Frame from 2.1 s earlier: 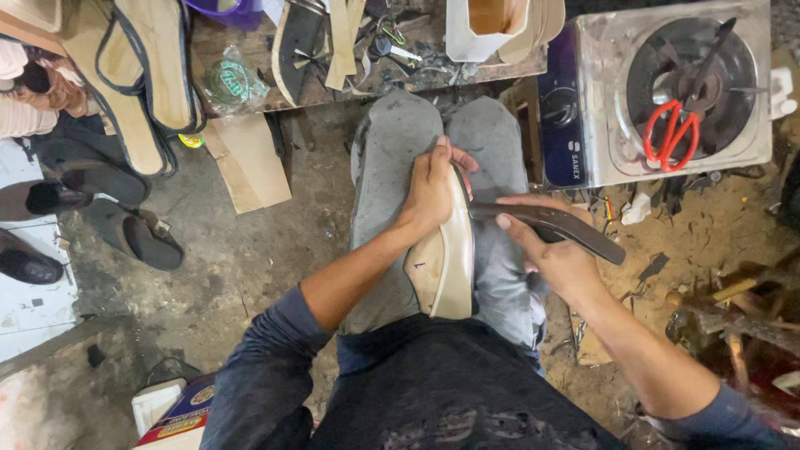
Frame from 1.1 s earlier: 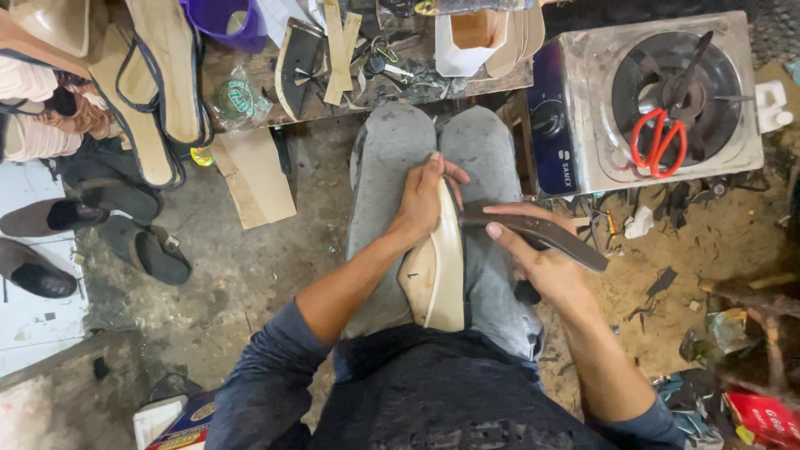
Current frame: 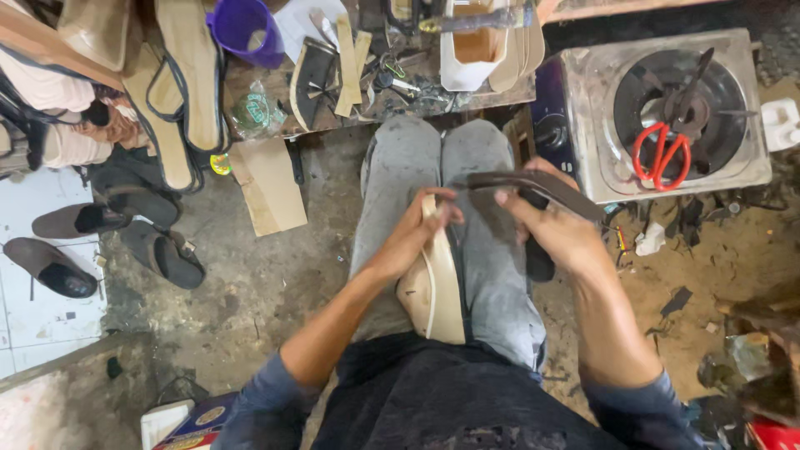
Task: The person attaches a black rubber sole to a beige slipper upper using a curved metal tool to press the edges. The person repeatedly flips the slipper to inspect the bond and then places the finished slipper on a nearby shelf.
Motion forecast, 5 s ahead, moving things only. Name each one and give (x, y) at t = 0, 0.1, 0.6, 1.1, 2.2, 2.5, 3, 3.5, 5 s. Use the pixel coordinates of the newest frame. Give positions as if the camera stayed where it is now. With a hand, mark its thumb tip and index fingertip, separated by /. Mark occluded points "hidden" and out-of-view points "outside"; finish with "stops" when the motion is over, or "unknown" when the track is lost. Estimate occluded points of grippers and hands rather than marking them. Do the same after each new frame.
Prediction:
beige slipper with black rubber sole on a last: (436, 278) (434, 281) (444, 208) (427, 199) (442, 162) (438, 166) (441, 162) (446, 166) (419, 155)
curved metal cobbler's hammer with black handle: (535, 198) (525, 227) (727, 253) (573, 231) (730, 336) (690, 240) (530, 223) (567, 216) (489, 153)
left hand: (449, 211)/(453, 193) (461, 248)/(451, 199) (486, 218)/(455, 169) (462, 211)/(429, 165) (444, 168)/(472, 124) (444, 160)/(471, 119) (444, 162)/(470, 119) (405, 171)/(371, 126) (389, 165)/(366, 135)
right hand: (504, 199)/(515, 191) (497, 225)/(513, 207) (712, 317)/(643, 256) (601, 273)/(555, 265) (729, 328)/(691, 282) (602, 249)/(600, 228) (525, 238)/(532, 217) (532, 217)/(546, 192) (441, 167)/(435, 143)

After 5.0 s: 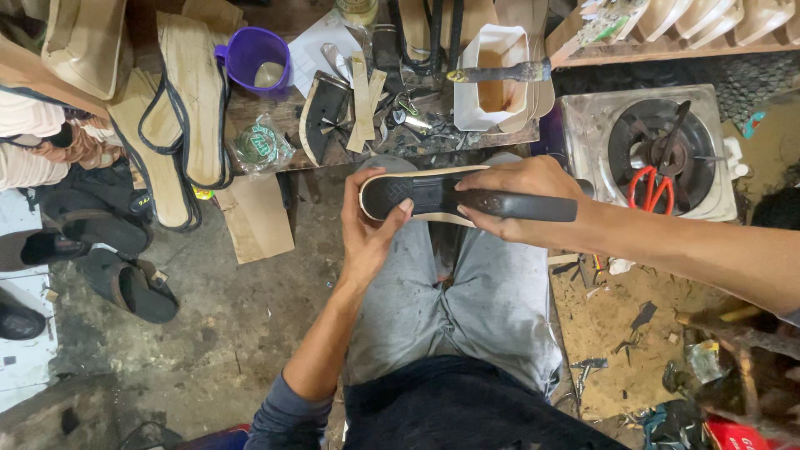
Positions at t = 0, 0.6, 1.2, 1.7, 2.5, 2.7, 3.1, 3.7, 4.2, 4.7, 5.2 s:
beige slipper with black rubber sole on a last: (438, 196) (425, 196) (440, 211) (456, 205) (449, 206) (440, 203) (443, 204) (463, 200) (458, 195) (428, 186) (455, 196)
curved metal cobbler's hammer with black handle: (519, 205) (491, 237) (595, 234) (610, 236) (544, 209) (521, 212) (584, 241) (586, 240) (540, 226) (482, 203) (512, 246)
left hand: (407, 206)/(383, 174) (405, 211)/(381, 176) (389, 210)/(375, 180) (403, 198)/(392, 176) (415, 206)/(402, 184) (409, 199)/(396, 179) (390, 198)/(383, 179) (416, 185)/(405, 169) (423, 186)/(411, 168) (413, 179)/(404, 162) (429, 227)/(404, 169)
right hand: (469, 216)/(463, 190) (441, 224)/(431, 199) (536, 230)/(536, 207) (557, 230)/(557, 205) (494, 206)/(480, 180) (484, 207)/(467, 182) (532, 240)/(524, 214) (535, 241)/(529, 216) (490, 228)/(484, 204) (445, 218)/(462, 201) (491, 264)/(493, 219)

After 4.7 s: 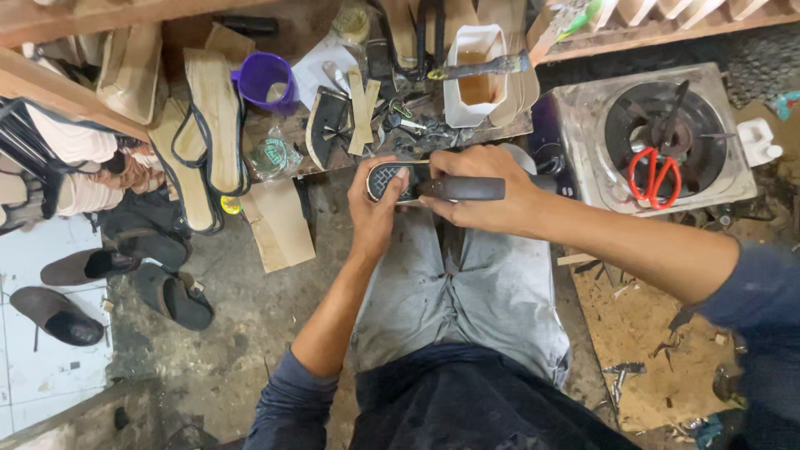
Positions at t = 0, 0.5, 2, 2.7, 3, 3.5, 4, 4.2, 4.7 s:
beige slipper with black rubber sole on a last: (419, 180) (445, 187) (447, 189) (452, 188) (442, 190) (439, 189) (439, 189) (441, 189) (509, 261)
curved metal cobbler's hammer with black handle: (465, 189) (493, 244) (595, 266) (539, 229) outside (558, 231) (587, 240) (557, 248) (526, 377)
left hand: (403, 173)/(395, 159) (422, 218)/(395, 165) (387, 189)/(383, 172) (442, 215)/(443, 158) (453, 189)/(477, 144) (450, 192)/(475, 147) (449, 192)/(474, 146) (453, 192)/(485, 151) (538, 269)/(528, 168)
right hand: (431, 204)/(447, 189) (467, 239)/(469, 198) (518, 251)/(515, 243) (510, 245)/(522, 222) (665, 337)/(659, 300) (540, 242)/(545, 237) (535, 243)/(541, 231) (535, 272)/(540, 259) (492, 329)/(538, 271)

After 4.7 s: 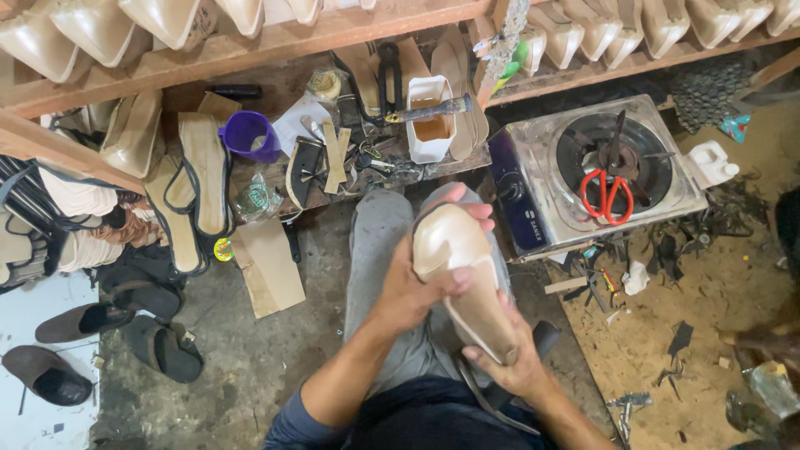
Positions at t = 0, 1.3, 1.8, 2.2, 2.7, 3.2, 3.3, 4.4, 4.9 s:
beige slipper with black rubber sole on a last: (465, 278) (467, 270) (464, 276) (462, 264) (451, 262) (439, 262) (437, 260) (439, 232) (418, 247)
left hand: (472, 273)/(460, 188) (418, 211)/(423, 174) (408, 215)/(420, 180) (394, 218)/(420, 182) (369, 227)/(407, 199) (347, 213)/(380, 198) (345, 211)/(379, 197) (374, 177)/(364, 132) (360, 177)/(369, 149)
right hand: (467, 353)/(502, 290) (510, 298)/(461, 339) (514, 340)/(449, 296) (475, 339)/(489, 279) (468, 307)/(481, 297) (461, 296)/(461, 295) (459, 298)/(460, 295) (488, 288)/(437, 255) (451, 317)/(457, 257)

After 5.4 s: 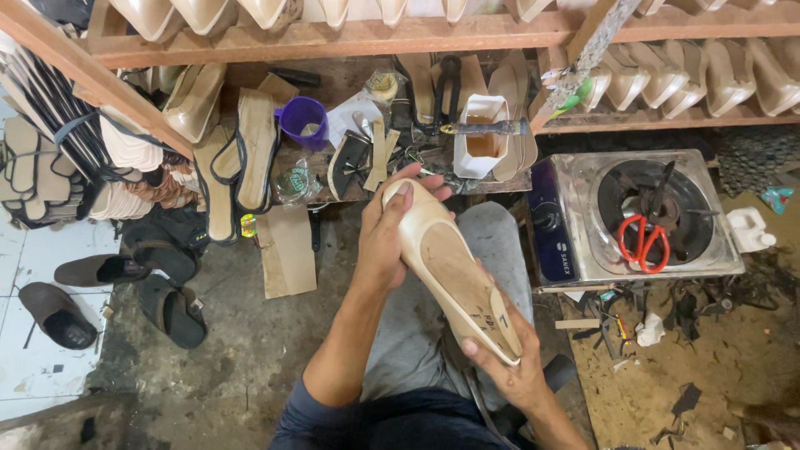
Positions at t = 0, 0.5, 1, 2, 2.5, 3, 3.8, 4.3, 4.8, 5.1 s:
beige slipper with black rubber sole on a last: (452, 269) (469, 247) (483, 232) (443, 193) (449, 188) (449, 193) (450, 249) (446, 248) (452, 243) (452, 244)
left hand: (406, 187)/(419, 165) (428, 213)/(397, 164) (425, 204)/(406, 163) (401, 157)/(429, 151) (397, 157)/(425, 147) (399, 162)/(427, 144) (388, 214)/(390, 169) (365, 204)/(387, 176) (375, 205)/(395, 176) (376, 204)/(395, 171)
right hand: (467, 343)/(488, 283) (530, 294)/(481, 258) (523, 290)/(501, 247) (546, 206)/(469, 186) (546, 201)/(477, 184) (453, 282)/(482, 202) (492, 337)/(520, 272) (488, 324)/(531, 291) (480, 322)/(531, 291) (479, 322)/(532, 291)

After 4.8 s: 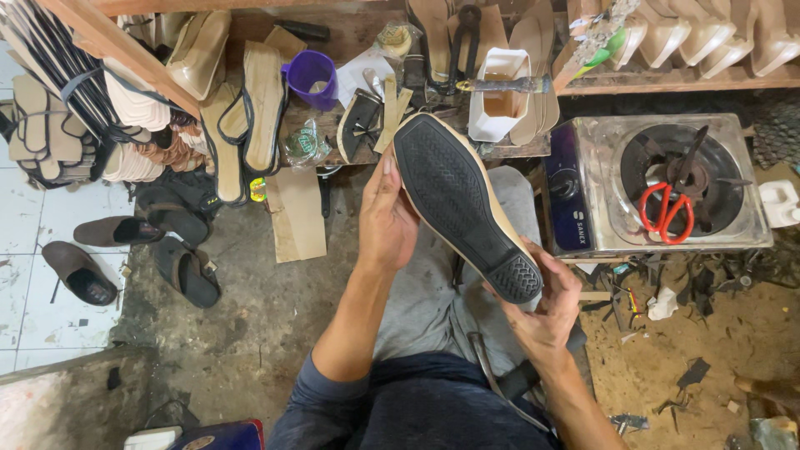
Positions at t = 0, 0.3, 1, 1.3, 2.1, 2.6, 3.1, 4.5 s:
beige slipper with black rubber sole on a last: (465, 206) (465, 207) (498, 204) (490, 208) (512, 255) (490, 236) (467, 194) (430, 219)
left hand: (386, 165)/(407, 134) (387, 163)/(407, 129) (424, 161)/(418, 120) (424, 167)/(425, 130) (525, 348)/(467, 303) (486, 324)/(421, 298) (389, 162)/(422, 145) (331, 171)/(349, 124)
right hand: (491, 288)/(546, 256) (490, 287)/(547, 257) (594, 265)/(518, 249) (565, 247)/(503, 251) (530, 177)/(473, 171) (557, 156)/(493, 130) (487, 261)/(612, 195) (472, 304)/(504, 232)

